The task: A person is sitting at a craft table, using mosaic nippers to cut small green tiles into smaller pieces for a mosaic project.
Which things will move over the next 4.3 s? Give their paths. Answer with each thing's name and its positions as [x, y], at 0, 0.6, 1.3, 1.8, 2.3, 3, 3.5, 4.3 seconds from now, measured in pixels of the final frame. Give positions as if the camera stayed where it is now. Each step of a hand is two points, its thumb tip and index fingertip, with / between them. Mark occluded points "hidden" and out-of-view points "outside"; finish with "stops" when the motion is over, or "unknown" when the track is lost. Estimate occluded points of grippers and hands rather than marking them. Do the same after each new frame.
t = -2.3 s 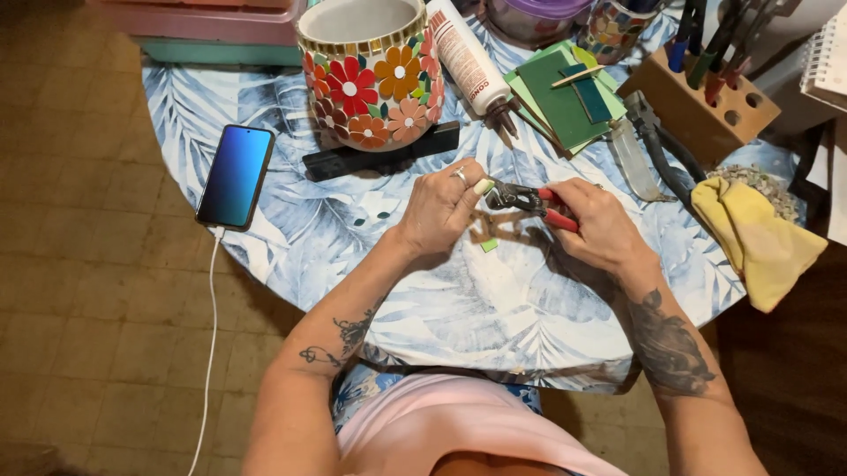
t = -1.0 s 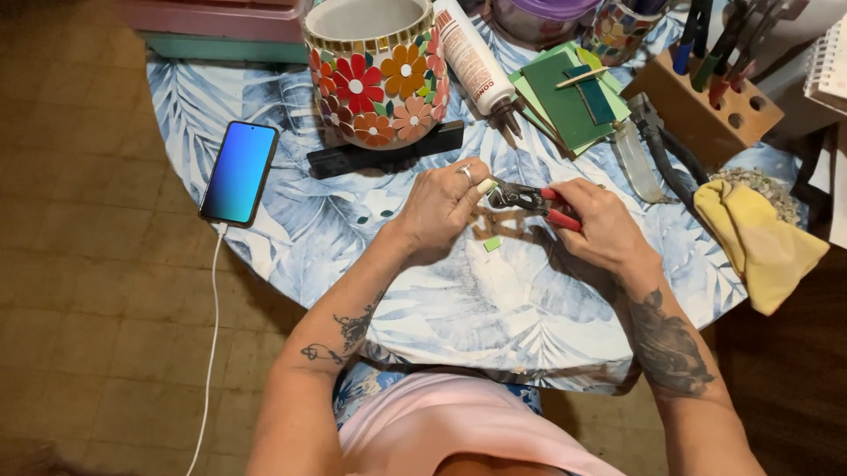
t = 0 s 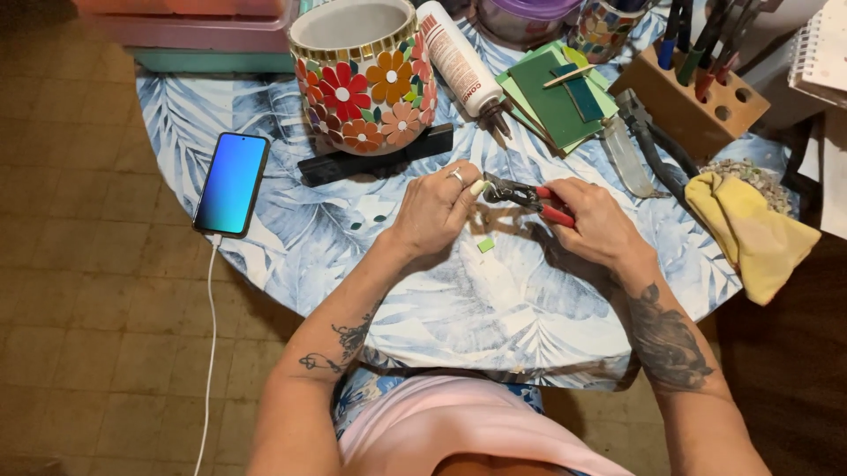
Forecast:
red-handled mosaic nippers: [528, 197] [527, 197] [528, 197] [528, 198] [529, 199] [549, 172] [563, 162] [581, 161]
left hand: [479, 184]/[476, 194] [479, 183]/[475, 195] [480, 185]/[475, 200] [479, 184]/[472, 199] [480, 183]/[475, 198] [478, 176]/[493, 190] [354, 234]/[355, 230] [353, 236]/[327, 230]
right hand: [549, 222]/[544, 192] [552, 224]/[543, 189] [553, 219]/[546, 195] [550, 224]/[541, 192] [554, 223]/[545, 196] [566, 205]/[557, 180] [572, 198]/[567, 171] [581, 182]/[582, 170]

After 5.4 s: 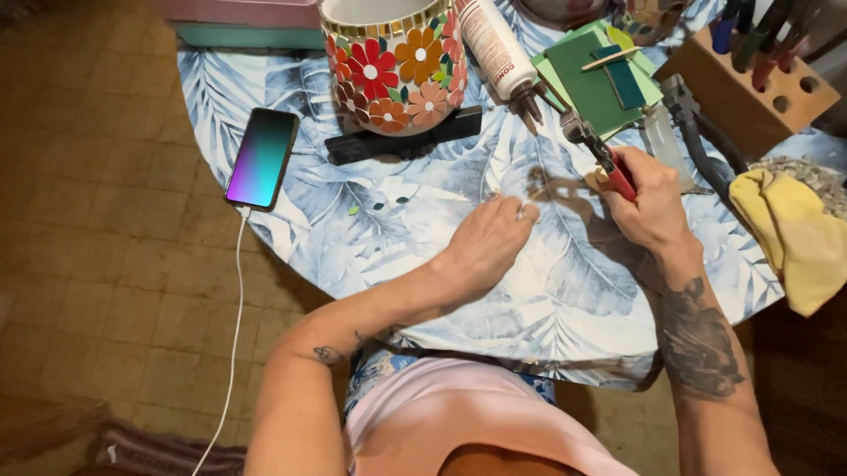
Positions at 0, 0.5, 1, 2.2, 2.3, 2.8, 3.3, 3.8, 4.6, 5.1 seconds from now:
red-handled mosaic nippers: [600, 152] [587, 146] [567, 170] [568, 174] [568, 172] [565, 175] stops
small light green tile: hidden [516, 132] [523, 138] [526, 147] [525, 145] [521, 151] stops
left hand: [513, 228]/[525, 217] [513, 130]/[517, 117] [520, 132]/[523, 121] [519, 139]/[515, 146] [521, 144]/[518, 154] [513, 142]/[513, 157] [513, 146]/[511, 163] stops
right hand: [605, 185]/[604, 158] [603, 183]/[596, 155] [583, 196]/[580, 164] [586, 202]/[581, 172] [585, 201]/[581, 170] [584, 203]/[578, 170] [583, 205]/[578, 176] [585, 199]/[582, 181] [579, 205]/[576, 168] [582, 207]/[579, 175]

